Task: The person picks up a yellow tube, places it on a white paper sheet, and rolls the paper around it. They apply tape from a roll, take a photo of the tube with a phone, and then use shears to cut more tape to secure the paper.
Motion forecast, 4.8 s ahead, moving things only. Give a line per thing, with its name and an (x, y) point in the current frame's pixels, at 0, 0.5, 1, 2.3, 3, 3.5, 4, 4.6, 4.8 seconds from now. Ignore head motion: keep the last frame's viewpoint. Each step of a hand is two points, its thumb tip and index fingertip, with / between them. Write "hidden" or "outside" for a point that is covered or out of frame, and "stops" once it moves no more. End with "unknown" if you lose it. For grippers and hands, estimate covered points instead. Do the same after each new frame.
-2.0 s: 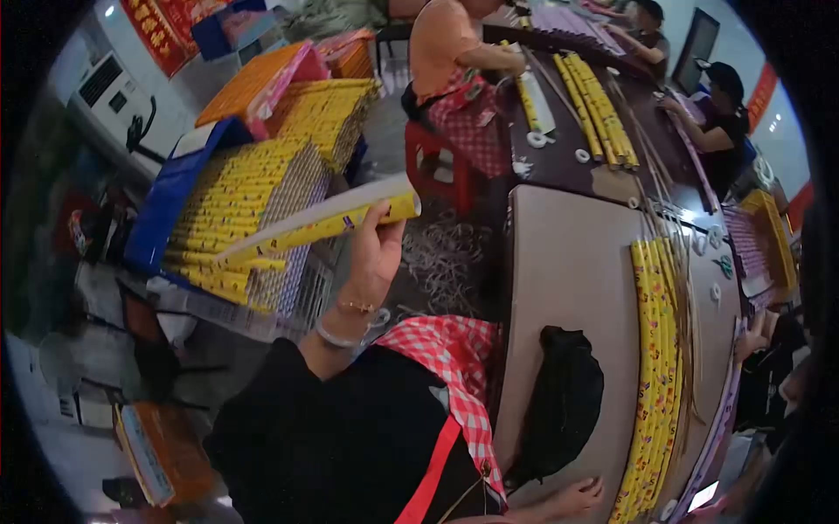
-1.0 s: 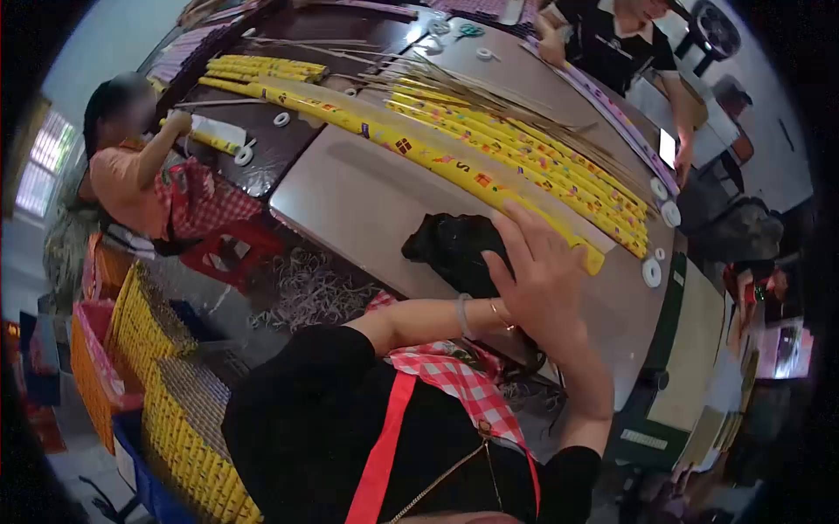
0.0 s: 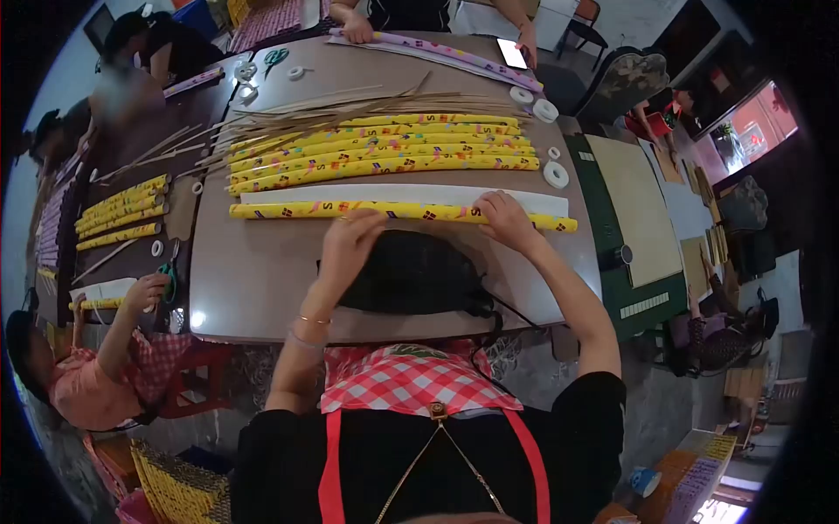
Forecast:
yellow patterned tube with loose white paper flap: (408, 211) (402, 215) (399, 216) (408, 244) stops
left hand: (377, 229)/(381, 216) (325, 221)/(331, 208) (323, 218)/(330, 204) (336, 235)/(339, 228) (334, 239)/(342, 230) (328, 243)/(333, 228) (283, 282)/(276, 269) (281, 286)/(275, 279) (278, 288)/(272, 279)
right hand: (483, 227)/(479, 206) (480, 220)/(474, 203) (479, 213)/(475, 198) (484, 239)/(486, 219) (488, 240)/(487, 219) (494, 241)/(495, 219) (543, 220)/(542, 210) (553, 188)/(557, 176) (558, 185)/(563, 172)

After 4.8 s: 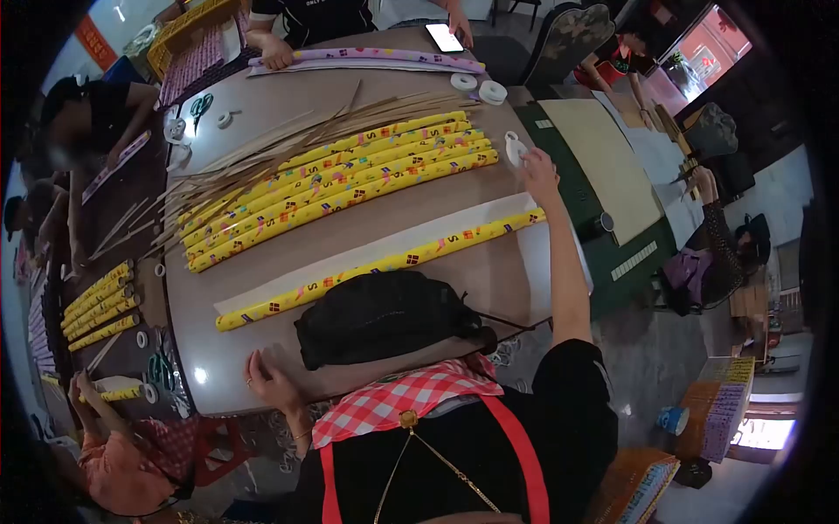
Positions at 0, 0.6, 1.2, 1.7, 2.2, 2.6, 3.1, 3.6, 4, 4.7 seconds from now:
white tape roll: (515, 149) (429, 312) (416, 322) (412, 324) (423, 335) (402, 371) (320, 307) (267, 276) (271, 282) (271, 283)
left hand: (264, 358)/(257, 351) (372, 300)/(383, 289) (379, 333)/(381, 323) (379, 338)/(373, 334) (363, 343)/(357, 342) (308, 368)/(306, 367) (239, 339)/(242, 339) (215, 310)/(216, 313) stops
right hand: (522, 173)/(525, 158) (453, 334)/(440, 315) (438, 343)/(426, 328) (433, 347)/(423, 329) (425, 342)/(431, 335) (403, 368)/(413, 370) (312, 316)/(329, 305) (254, 285)/(250, 289) (260, 290)/(243, 291) (256, 289)/(239, 288)

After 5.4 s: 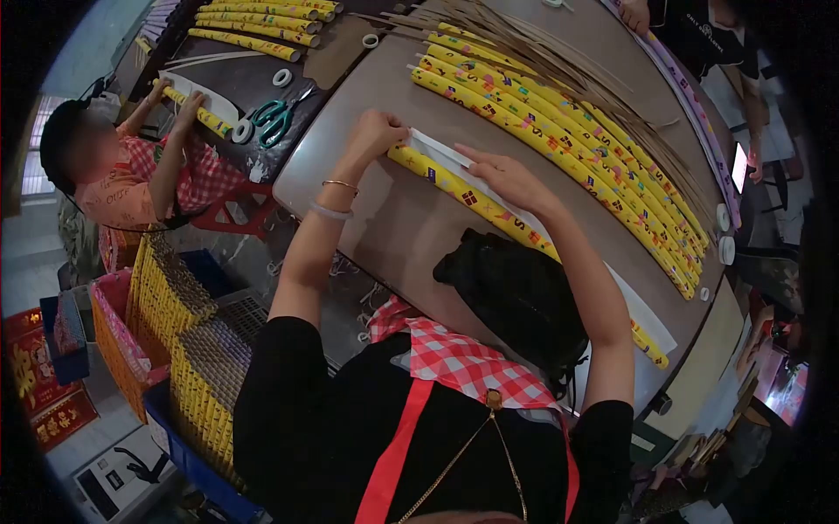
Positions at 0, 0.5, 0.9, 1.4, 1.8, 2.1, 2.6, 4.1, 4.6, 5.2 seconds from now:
white tape roll: (481, 172) (484, 173) (483, 170) (479, 174) (475, 172) (470, 170) (469, 167) (491, 174) (494, 176) (498, 179)
right hand: (475, 170)/(457, 149) (472, 171)/(478, 169) (475, 170)/(491, 173) (486, 175)/(492, 167) (482, 170)/(488, 167) (477, 172)/(484, 169) (476, 168)/(484, 168) (484, 195)/(491, 189) unknown

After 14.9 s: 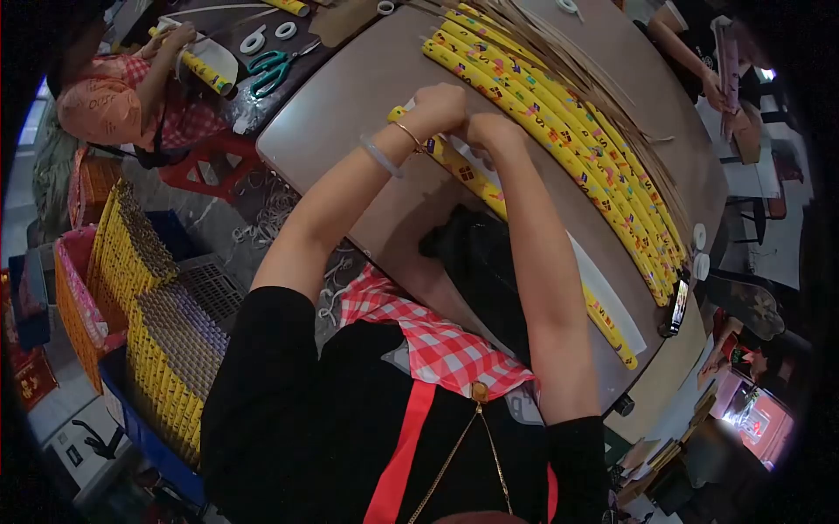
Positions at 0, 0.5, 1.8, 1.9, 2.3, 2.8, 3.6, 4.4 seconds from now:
white tape roll: (477, 148) hidden (544, 190) (552, 202) (573, 232) (564, 235) (556, 227) (549, 224)
right hand: (471, 143)/(473, 148) (466, 138)/(481, 155) (531, 195)/(550, 194) (541, 203)/(557, 201) (573, 224)/(570, 238) (559, 229)/(570, 243) (564, 226)/(569, 237) (558, 222)/(565, 232)

